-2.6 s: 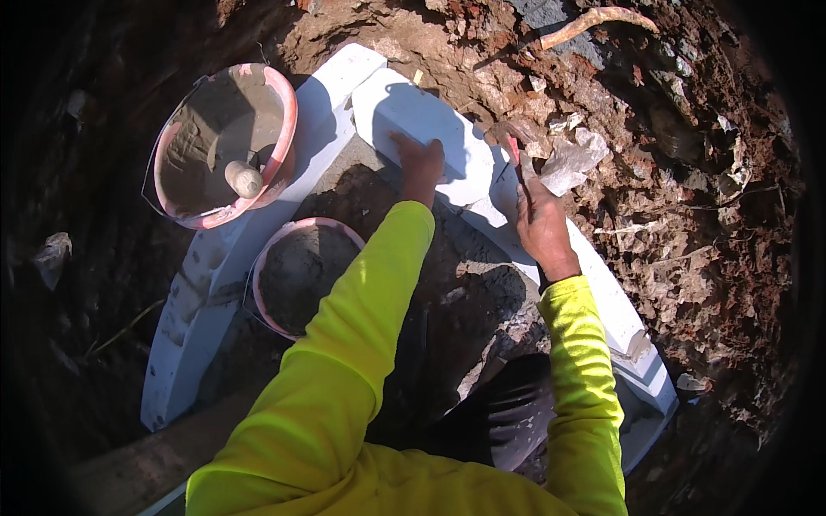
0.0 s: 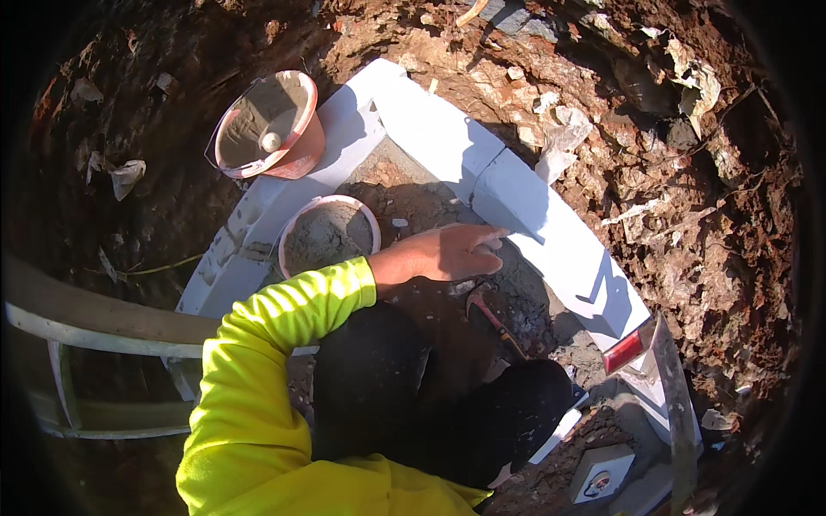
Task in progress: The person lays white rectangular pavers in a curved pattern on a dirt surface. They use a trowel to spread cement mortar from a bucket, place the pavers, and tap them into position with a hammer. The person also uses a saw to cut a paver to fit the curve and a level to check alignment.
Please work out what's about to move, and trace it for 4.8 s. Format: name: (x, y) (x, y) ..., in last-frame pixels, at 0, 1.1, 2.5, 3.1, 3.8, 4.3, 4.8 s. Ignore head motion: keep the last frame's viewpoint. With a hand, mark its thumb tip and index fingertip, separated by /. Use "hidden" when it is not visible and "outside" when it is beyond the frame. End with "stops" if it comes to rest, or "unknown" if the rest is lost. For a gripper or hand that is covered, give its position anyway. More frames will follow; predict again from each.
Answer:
steel try square with red handle: hidden (409, 146) (414, 146) (413, 146) (414, 147) (415, 158) (407, 186)
left hand: (495, 259)/(503, 225) (365, 149)/(371, 151) (365, 147)/(372, 149) (365, 147)/(372, 150) (364, 147)/(369, 149) (364, 155)/(370, 154) (352, 194)/(362, 193)

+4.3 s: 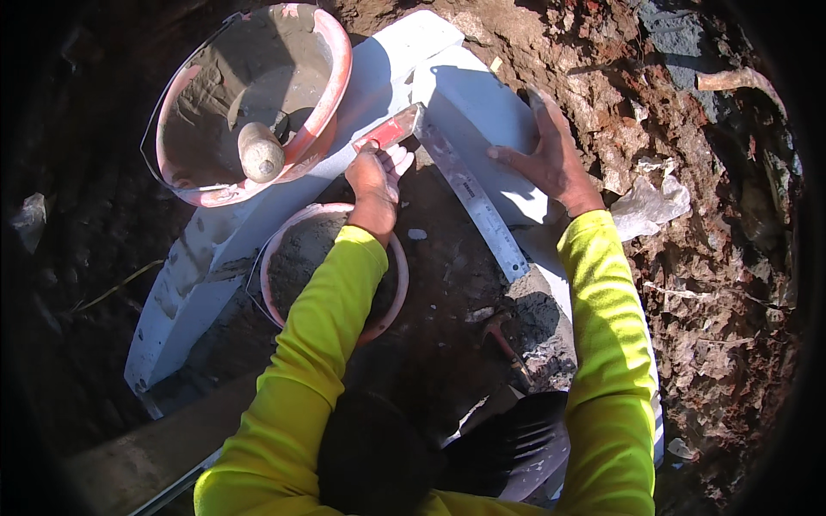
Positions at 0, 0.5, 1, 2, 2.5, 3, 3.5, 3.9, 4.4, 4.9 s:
steel try square with red handle: (444, 157) (465, 228) (387, 171) (376, 131) (370, 132) (396, 181) (604, 436) (548, 477) hidden hidden
pink bucket of dark mortar: (332, 273) (332, 273) (344, 271) (320, 310) (313, 311) (316, 310) (302, 314) stops
left hand: (374, 141)/(381, 139) (370, 215)/(381, 212) (306, 321)/(301, 318) (297, 359)/(296, 351) (272, 354)/(284, 352) (261, 346)/(269, 338) (268, 330)/(268, 323) (265, 343)/(265, 330) (526, 218)/(554, 185) (506, 149)/(487, 94)
right hand: (506, 146)/(532, 93) (491, 235)/(435, 246) (379, 162)/(385, 166) (374, 123)/(378, 122) (368, 122)/(372, 125) (393, 192)/(390, 187) (594, 455)/(588, 455) (538, 477)/(531, 486) (635, 375)/(643, 362) (502, 360)/(513, 347)

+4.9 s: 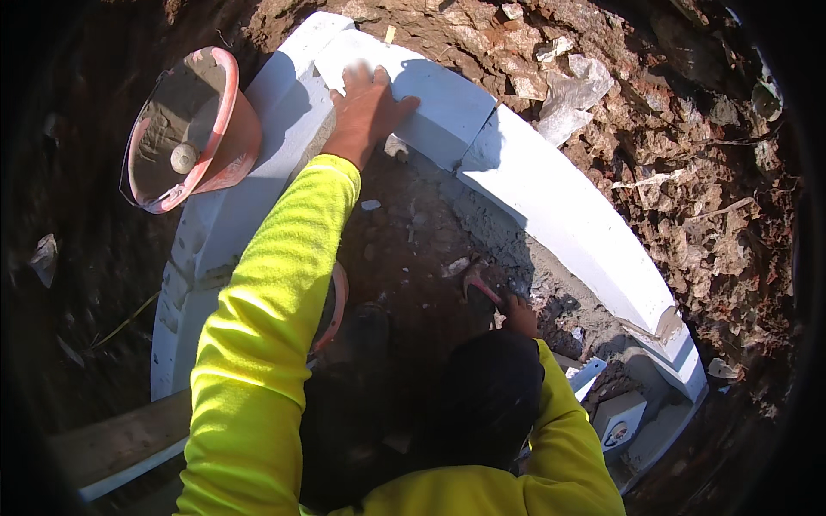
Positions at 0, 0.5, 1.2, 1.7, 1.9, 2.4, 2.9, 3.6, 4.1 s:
red-handled claw hammer: (492, 295) (530, 222) (462, 67) (375, 16) (372, 42) (376, 3) (374, 51) (377, 42) (383, 46)
short white paver block: (407, 95) (407, 95) (407, 95) (407, 95) (387, 98) (380, 96) (390, 100) (390, 100) (393, 94)
left hand: (412, 102)/(381, 63) (411, 111)/(380, 77) (417, 113)/(367, 78) (424, 114)/(374, 77) stops
right hand: (500, 315)/(509, 299) (531, 258)/(533, 231) (474, 104)/(471, 83) (386, 48)/(388, 43) (386, 53)/(386, 44) (382, 41)/(384, 33) (390, 56)/(385, 45) (397, 52)/(397, 47) (400, 50)/(400, 44)

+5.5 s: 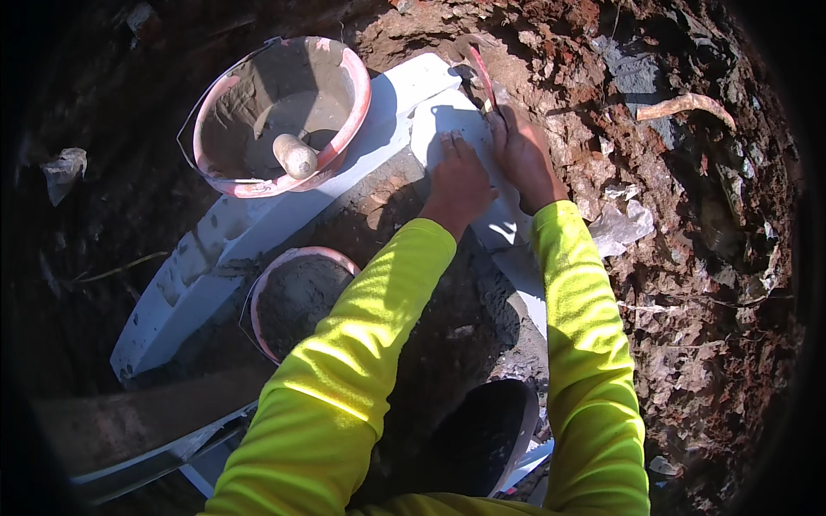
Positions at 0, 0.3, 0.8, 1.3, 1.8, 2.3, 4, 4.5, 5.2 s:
red-handled claw hammer: (489, 90) (508, 101) (491, 134) (479, 134) (507, 138) (517, 146) (493, 142) (486, 128) (523, 165)
left hand: (493, 193)/(464, 141) (497, 193)/(468, 142) (497, 189)/(446, 142) stops
right hand: (488, 126)/(487, 108) (512, 141)/(510, 125) (507, 158)/(505, 135) (495, 161)/(492, 134) (517, 164)/(514, 140) (529, 174)/(530, 142) (509, 167)/(507, 143) (501, 149)/(498, 131) (538, 196)/(539, 182)

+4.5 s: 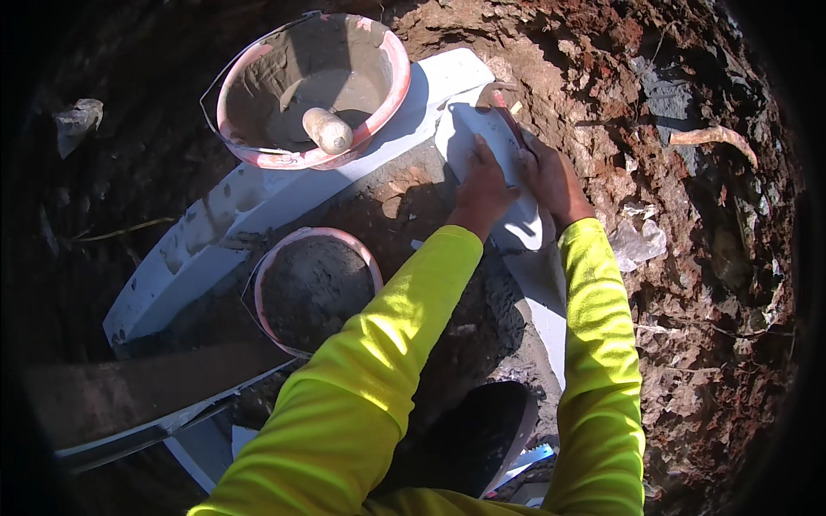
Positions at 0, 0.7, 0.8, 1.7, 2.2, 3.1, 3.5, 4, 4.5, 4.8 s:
red-handled claw hammer: (514, 129) (546, 170) (565, 174) (533, 268) (511, 315) (464, 356) stops
short white paver block: (489, 165) (497, 169) (498, 168) (498, 168) (509, 174) stops
left hand: (519, 190)/(472, 136) (514, 190)/(470, 133) (512, 190)/(469, 134) (515, 191)/(470, 136) (507, 181)/(467, 130) (508, 170)/(504, 121) (501, 188)/(507, 152) (362, 317)/(382, 283) (311, 259)/(333, 227) (327, 280)/(342, 249)
right hand: (526, 151)/(525, 133) (558, 203)/(560, 190) (567, 211)/(569, 198) (539, 178)/(542, 162) (515, 344)/(525, 318) (517, 453)/(520, 447) (507, 434)/(514, 424) outside outside outside

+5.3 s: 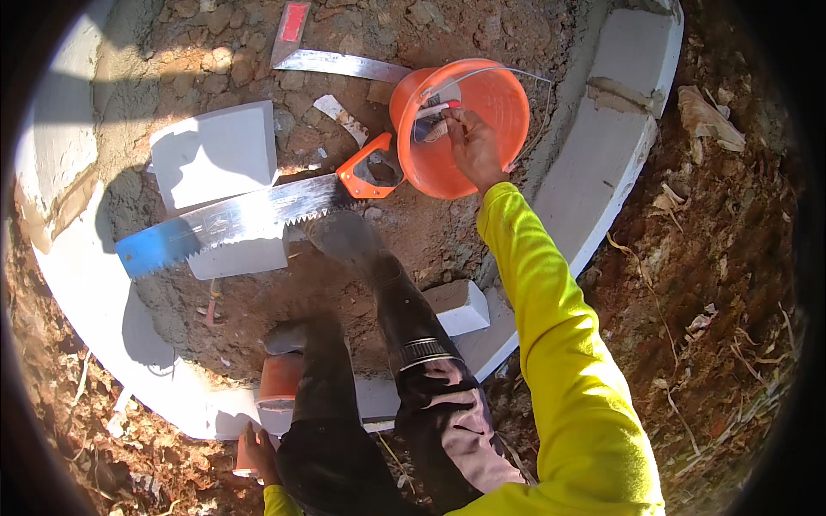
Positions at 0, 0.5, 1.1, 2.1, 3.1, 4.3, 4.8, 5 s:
red-handled claw hammer: (213, 299) (213, 299) (213, 299) (213, 299) (218, 292) (163, 412) stops
metal nails: hidden hidden hidden (437, 253) (273, 421) (151, 397) stops
left hand: (260, 430)/(248, 421) (273, 432)/(261, 424) (275, 425)/(265, 418) (405, 347)/(384, 312) (268, 417)/(270, 414) (151, 398)/(146, 395) stops
right hand: (445, 125)/(443, 113) (433, 100)/(433, 88) (428, 112)/(431, 106) (459, 253)/(457, 245) (244, 263)/(234, 257) (182, 411)/(181, 400) (184, 408)/(189, 402) (186, 410)/(193, 405)

